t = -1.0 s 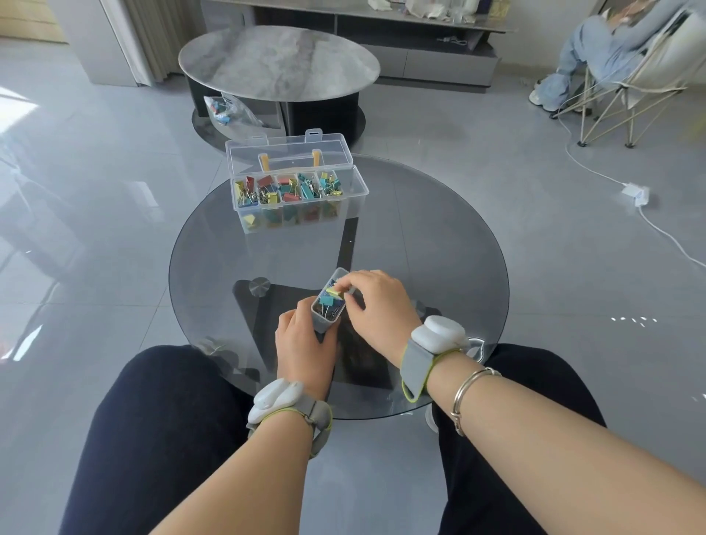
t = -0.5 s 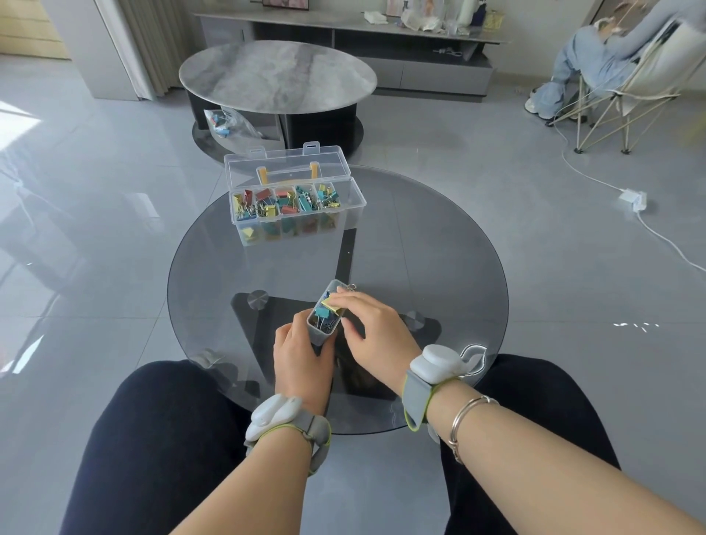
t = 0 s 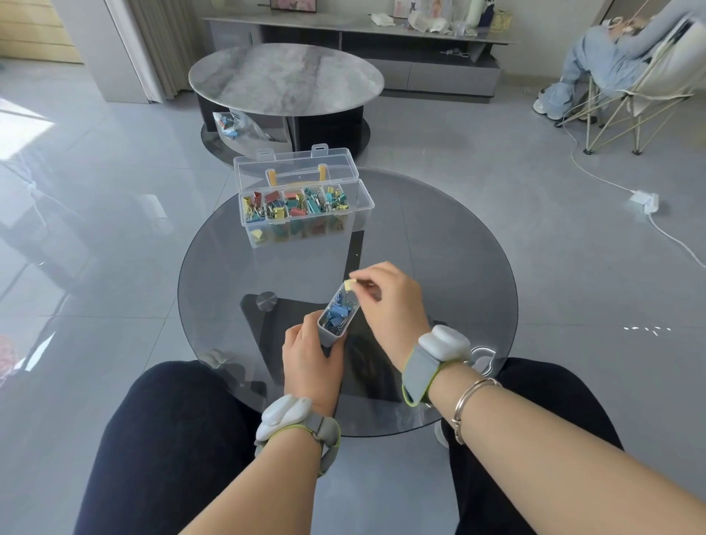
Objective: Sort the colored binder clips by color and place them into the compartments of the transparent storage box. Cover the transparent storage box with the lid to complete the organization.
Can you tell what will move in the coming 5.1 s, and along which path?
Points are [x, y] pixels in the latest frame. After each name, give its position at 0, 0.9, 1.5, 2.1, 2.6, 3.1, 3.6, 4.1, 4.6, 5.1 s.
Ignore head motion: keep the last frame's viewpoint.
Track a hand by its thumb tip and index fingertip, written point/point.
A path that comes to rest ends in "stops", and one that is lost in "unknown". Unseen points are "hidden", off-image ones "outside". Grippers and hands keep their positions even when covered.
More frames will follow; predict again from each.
transparent storage box with orange handle: [306, 213] [306, 213] [306, 213] [306, 213] [306, 213] [299, 208] [314, 213] [345, 214] stops
small clear bin of binder clips: [338, 314] [336, 315] [349, 195] hidden hidden hidden hidden [396, 218] hidden hidden
yellow binder clip: [350, 285] [341, 303] [355, 174] [347, 170] [350, 194] hidden hidden hidden hidden hidden
left hand: [341, 332]/[329, 313] [343, 330]/[329, 313] [359, 200]/[336, 189] [342, 204]/[338, 177] [343, 201]/[342, 181] [331, 184]/[322, 155] [319, 182]/[302, 168] [336, 150]/[316, 141] [324, 232]/[325, 192] [301, 234]/[332, 192]
right hand: [357, 279]/[353, 275] [350, 296]/[355, 294] [373, 164]/[359, 163] [359, 162]/[352, 165] [361, 197]/[360, 175] [353, 177]/[361, 163] [377, 158]/[381, 186] [404, 140]/[401, 173] [360, 233]/[375, 195] [393, 221]/[375, 193]

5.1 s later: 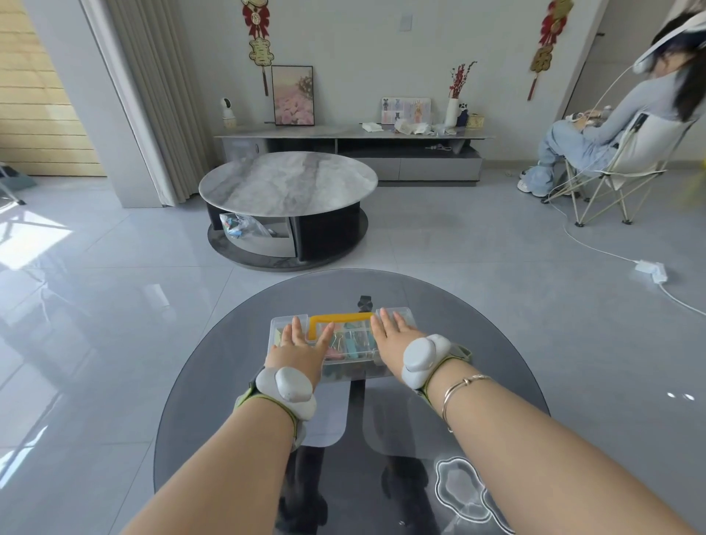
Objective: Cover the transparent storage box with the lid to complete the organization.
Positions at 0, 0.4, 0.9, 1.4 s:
transparent storage box with orange handle: [344, 343] [343, 342] [342, 340] [340, 312]
left hand: [298, 364]/[331, 314] [300, 363]/[327, 315] [303, 362]/[329, 311] [305, 322]/[328, 294]
right hand: [398, 342]/[377, 310] [392, 338]/[380, 309] [390, 337]/[378, 308] [385, 312]/[371, 275]

